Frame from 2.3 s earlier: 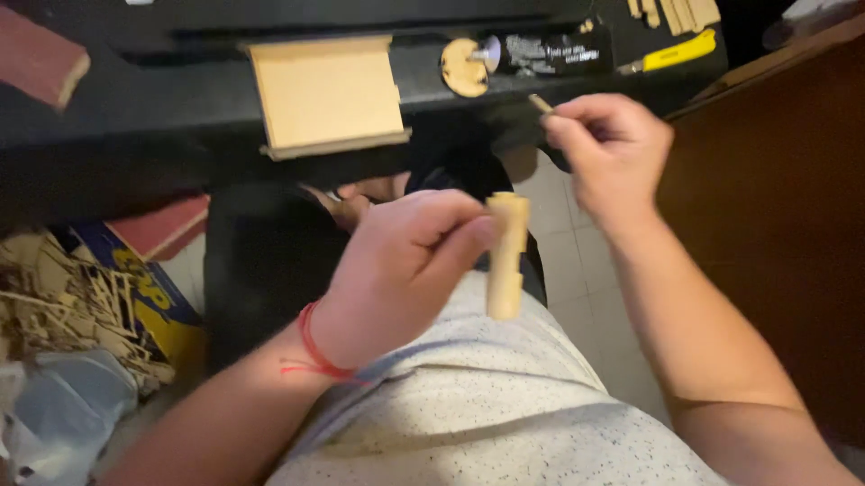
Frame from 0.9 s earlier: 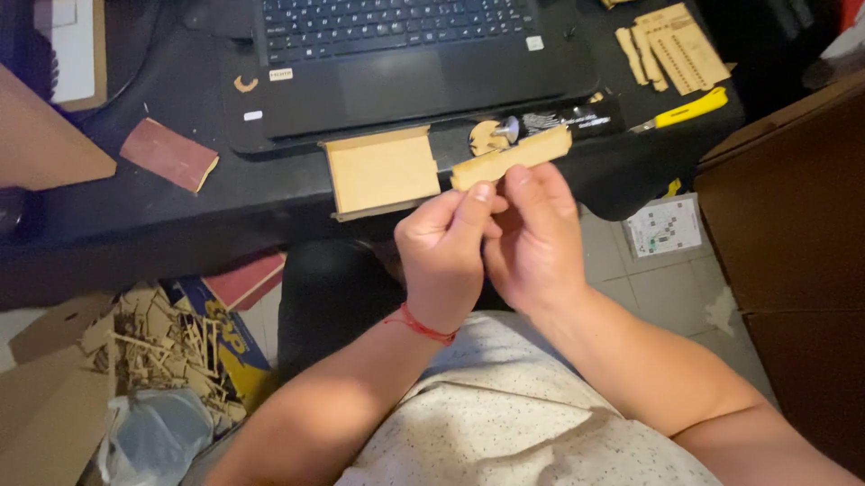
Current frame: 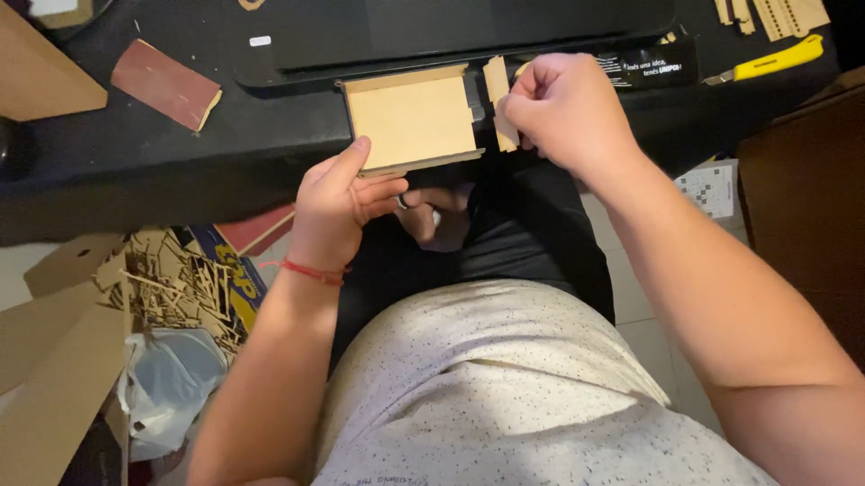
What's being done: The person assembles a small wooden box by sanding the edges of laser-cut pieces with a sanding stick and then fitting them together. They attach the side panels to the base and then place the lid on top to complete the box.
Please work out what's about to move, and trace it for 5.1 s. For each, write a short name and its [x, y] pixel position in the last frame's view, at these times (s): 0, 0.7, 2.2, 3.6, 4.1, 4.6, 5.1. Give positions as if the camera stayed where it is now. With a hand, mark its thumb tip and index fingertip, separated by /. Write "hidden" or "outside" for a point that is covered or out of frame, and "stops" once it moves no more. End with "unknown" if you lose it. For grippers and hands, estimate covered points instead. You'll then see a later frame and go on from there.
shallow wooden box: [411, 121] [416, 118] [416, 120] [487, 225] [473, 280] [461, 292] [460, 246]
narrow wooden side panel: [500, 104] [485, 107] [485, 108] [555, 163] [538, 238] [535, 251] [472, 155]
left hand: [366, 139]/[381, 151] [379, 153]/[396, 156] [388, 155]/[408, 172] [478, 343]/[473, 265] [464, 297]/[465, 216] [488, 314]/[467, 237] [379, 213]/[415, 166]
right hand: [518, 113]/[524, 122] [501, 116]/[501, 125] [496, 124]/[500, 133] [603, 194]/[574, 163] [594, 261]/[574, 227] [561, 254]/[553, 240] [571, 308]/[647, 76]

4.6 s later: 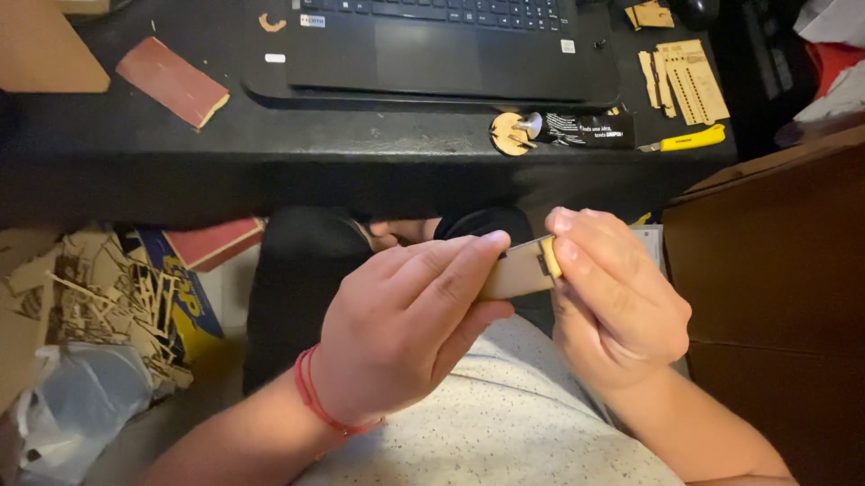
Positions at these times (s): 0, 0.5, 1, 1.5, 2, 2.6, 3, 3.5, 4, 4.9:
shallow wooden box: [511, 271] [482, 253] [541, 248] [538, 255] [507, 258] [497, 296] [437, 305] [445, 192] [435, 168] [435, 168]
narrow wooden side panel: [550, 257] [497, 180] [547, 228] [548, 234] [518, 192] [510, 227] [484, 265] [499, 195] [488, 168] [488, 168]
left hand: [506, 308]/[498, 240] [413, 220]/[436, 188] [504, 240]/[530, 218] [526, 231]/[542, 222] [420, 224]/[440, 191] [437, 233]/[455, 225] [451, 225]/[472, 201] [317, 160]/[324, 201] [397, 229]/[410, 214] [353, 256]/[348, 265]
right hand: [560, 268]/[559, 252] [576, 304]/[631, 138] [517, 279]/[542, 204] [508, 288]/[534, 205] [579, 258]/[542, 178] [550, 234]/[542, 228] [499, 275]/[498, 263] [497, 203]/[495, 187] [495, 201]/[477, 189] [694, 129]/[713, 107]

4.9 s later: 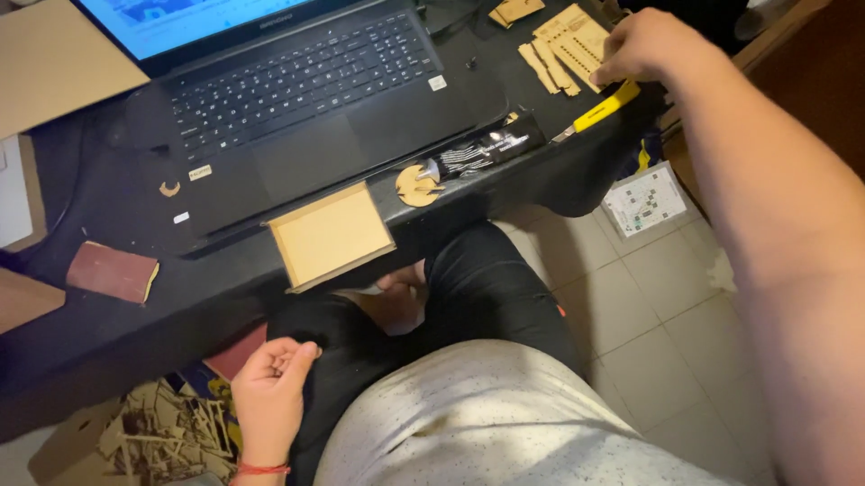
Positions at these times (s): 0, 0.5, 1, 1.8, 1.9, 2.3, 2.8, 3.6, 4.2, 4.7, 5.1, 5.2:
shallow wooden box: [331, 236] [331, 236] [331, 236] [349, 270] [349, 272] [345, 275] [357, 270] [354, 272] [351, 265] [343, 303] [331, 347] [334, 345]
engraved wooden lid with rows of holes: [581, 45] [500, 109] [350, 230] [229, 311] [229, 312] [198, 327] [201, 329] [200, 334] [239, 307] [209, 362] [6, 483] [7, 485]
left hand: [309, 347]/[308, 356] [292, 344]/[312, 375] [318, 339]/[291, 323] [321, 331]/[313, 330] [318, 331]/[313, 331] [313, 332]/[310, 336] [322, 334]/[311, 341] [326, 326]/[303, 338] [327, 323]/[296, 296] [336, 368]/[243, 315] [316, 426]/[257, 321] [321, 430]/[269, 318]

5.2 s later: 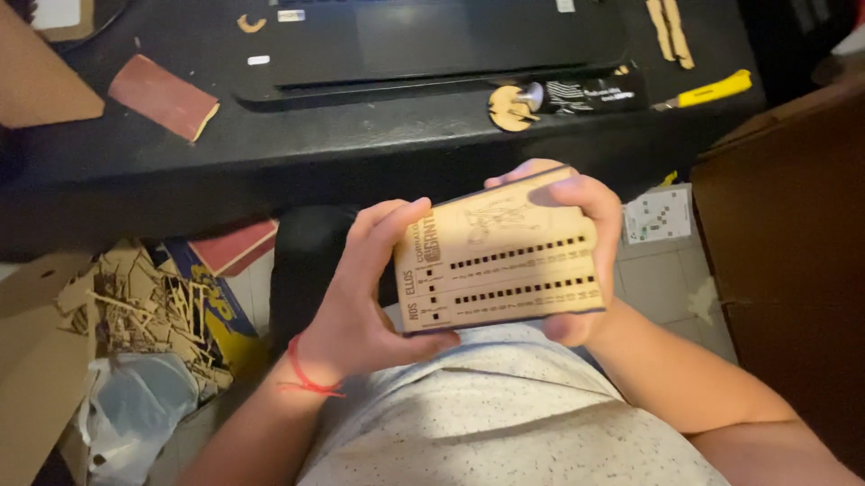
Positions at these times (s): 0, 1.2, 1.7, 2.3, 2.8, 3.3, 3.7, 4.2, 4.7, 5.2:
shallow wooden box: [497, 255] [495, 248] [449, 215] [495, 227] [475, 255] [481, 269] [481, 289] [500, 292] [496, 265] [505, 270]
engraved wooden lid with rows of holes: [497, 252] [473, 249] hidden hidden hidden hidden hidden hidden hidden hidden
left hand: [453, 338]/[423, 209] [496, 338]/[465, 193] [443, 282]/[367, 169] [454, 309]/[458, 239] [469, 312]/[465, 258] [484, 334]/[466, 262] [477, 356]/[454, 239] [491, 364]/[472, 255] [442, 280]/[427, 196] [445, 276]/[428, 211]
right hand: [556, 335]/[549, 194] [479, 341]/[533, 155] [508, 333]/[523, 179] [549, 298]/[529, 223] [503, 316]/[549, 171] [517, 338]/[560, 197] [516, 355]/[531, 202] [527, 350]/[535, 286] [522, 336]/[530, 280] [557, 257]/[565, 219]

